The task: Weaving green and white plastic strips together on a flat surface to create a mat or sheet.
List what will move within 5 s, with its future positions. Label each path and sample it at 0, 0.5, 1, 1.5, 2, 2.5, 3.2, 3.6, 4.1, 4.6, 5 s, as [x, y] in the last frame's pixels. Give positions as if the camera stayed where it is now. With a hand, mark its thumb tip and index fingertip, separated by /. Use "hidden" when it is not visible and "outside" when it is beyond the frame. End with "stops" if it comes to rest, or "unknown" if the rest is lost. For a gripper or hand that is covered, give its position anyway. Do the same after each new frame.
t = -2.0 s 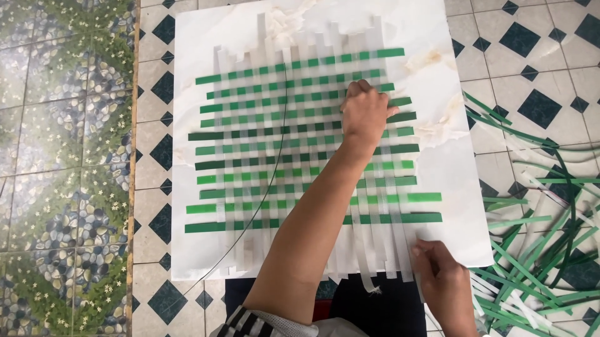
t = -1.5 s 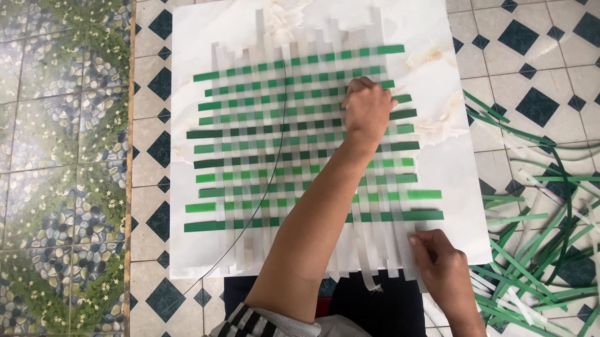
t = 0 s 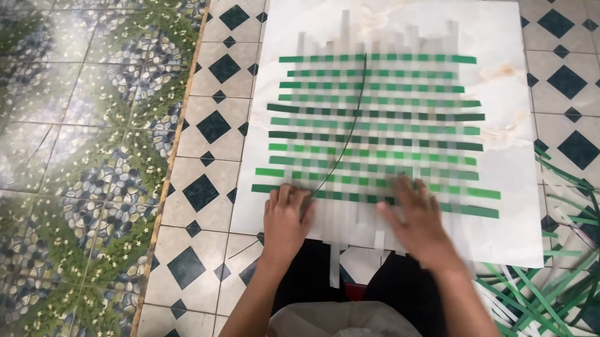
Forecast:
long dark green plastic strip: [341, 157] [426, 247] [462, 288] outside [539, 308] [468, 207] [546, 199] [564, 284] [529, 292] [510, 304] [504, 303]
left hand: [313, 205]/[307, 197] [367, 259]/[361, 255] [327, 275]/[310, 277] outside/[382, 318] [368, 200]/[372, 164] [357, 200]/[373, 170] [359, 196]/[375, 171] [429, 251]/[443, 230] [435, 272]/[445, 255] [439, 280]/[439, 258] [444, 277]/[443, 258]
right hand: [379, 204]/[395, 183] [501, 235]/[458, 234] outside/[543, 257] unknown

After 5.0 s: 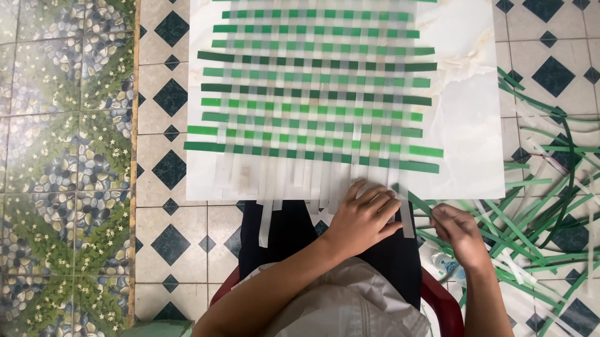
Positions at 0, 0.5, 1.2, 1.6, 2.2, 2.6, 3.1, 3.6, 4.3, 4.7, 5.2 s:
long dark green plastic strip: [464, 239] [470, 230] [467, 226] [462, 222] [458, 209] [455, 208] [444, 204] [440, 196] [435, 196] [439, 196] [434, 191]
left hand: [400, 222]/[395, 203] [373, 220]/[385, 180] [398, 219]/[380, 181] [380, 227]/[383, 179] [363, 224]/[370, 174] [378, 211]/[373, 167] [357, 212]/[373, 170] [350, 189]/[367, 172] [350, 213]/[353, 171] [357, 206]/[349, 168] [358, 207]/[347, 170]
right hand: [435, 211]/[432, 226] [433, 213]/[442, 224] [432, 212]/[435, 221] [424, 206]/[433, 206] [429, 202]/[436, 202] [433, 200]/[440, 202] [430, 193]/[432, 175] [427, 203]/[426, 191] [422, 211]/[420, 195] [423, 209]/[421, 190] [423, 203]/[422, 189]

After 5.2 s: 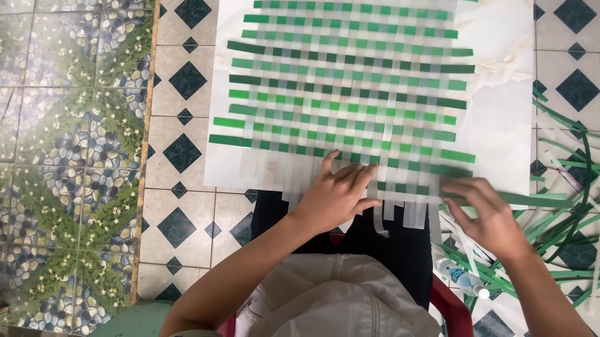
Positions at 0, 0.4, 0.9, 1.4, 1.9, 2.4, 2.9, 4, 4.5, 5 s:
long dark green plastic strip: [457, 195] [456, 194] [466, 197] [460, 198] [453, 198] [449, 190] [449, 192] [448, 200] [445, 196] [450, 204]
left hand: [380, 204]/[374, 166] [367, 205]/[374, 169] [363, 232]/[377, 169] [355, 209]/[361, 168] [353, 201]/[347, 176] [351, 209]/[350, 173] [344, 207]/[353, 170] [351, 208]/[350, 174] [333, 199]/[344, 160] [345, 203]/[351, 163]
right hand: [445, 206]/[445, 192] [441, 204]/[441, 192] [452, 206]/[454, 191] [451, 213]/[453, 194] [455, 215]/[453, 193] [443, 203]/[441, 189] [457, 207]/[462, 192] [443, 209]/[453, 198] [443, 207]/[444, 198] [465, 215]/[463, 215]

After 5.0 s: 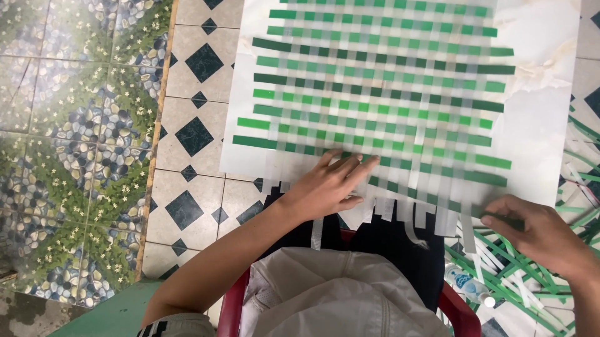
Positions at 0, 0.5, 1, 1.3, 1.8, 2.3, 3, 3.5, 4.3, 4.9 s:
long dark green plastic strip: [471, 210] [464, 204] [459, 200] [456, 201] [457, 201] [451, 197] [454, 196] [453, 199] [452, 201] [451, 211]
left hand: [364, 200]/[375, 159] [367, 188]/[369, 160] [357, 197]/[367, 156] [350, 198]/[360, 150] [342, 196]/[350, 144] [344, 183]/[341, 158] [339, 193]/[340, 156] [314, 199]/[330, 148] [328, 192]/[328, 145] [325, 194]/[327, 148]
right hand: [487, 223]/[484, 222] [482, 216]/[479, 226] [480, 210]/[472, 205] [479, 207]/[481, 215] [489, 214]/[486, 213] [477, 204]/[476, 212] [481, 205]/[491, 177] [488, 210]/[503, 208] [479, 206]/[483, 218] [479, 216]/[485, 229]

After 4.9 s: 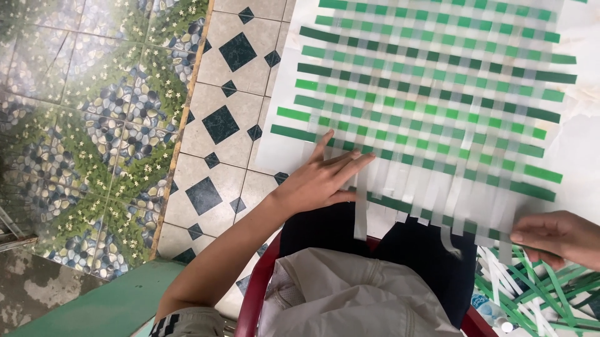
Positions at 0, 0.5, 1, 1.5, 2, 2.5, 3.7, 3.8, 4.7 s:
long dark green plastic strip: [483, 230] [487, 216] [485, 201] [482, 204] [481, 206] [482, 213] [479, 206] [478, 203] [466, 190]
left hand: [361, 199]/[372, 154] [362, 203]/[374, 165] [361, 198]/[373, 164] [359, 200]/[373, 170] [386, 177]/[384, 165] [401, 178]/[390, 157] [398, 168]/[394, 161] [396, 164]/[396, 160] [382, 199]/[395, 147]
right hand: [514, 239]/[518, 253] [529, 234]/[519, 226] [527, 217]/[540, 211] [539, 226]/[541, 214] [537, 226]/[538, 215] [540, 229]/[543, 224] [534, 224]/[537, 218] [532, 220]/[535, 212] [521, 213]/[523, 197]

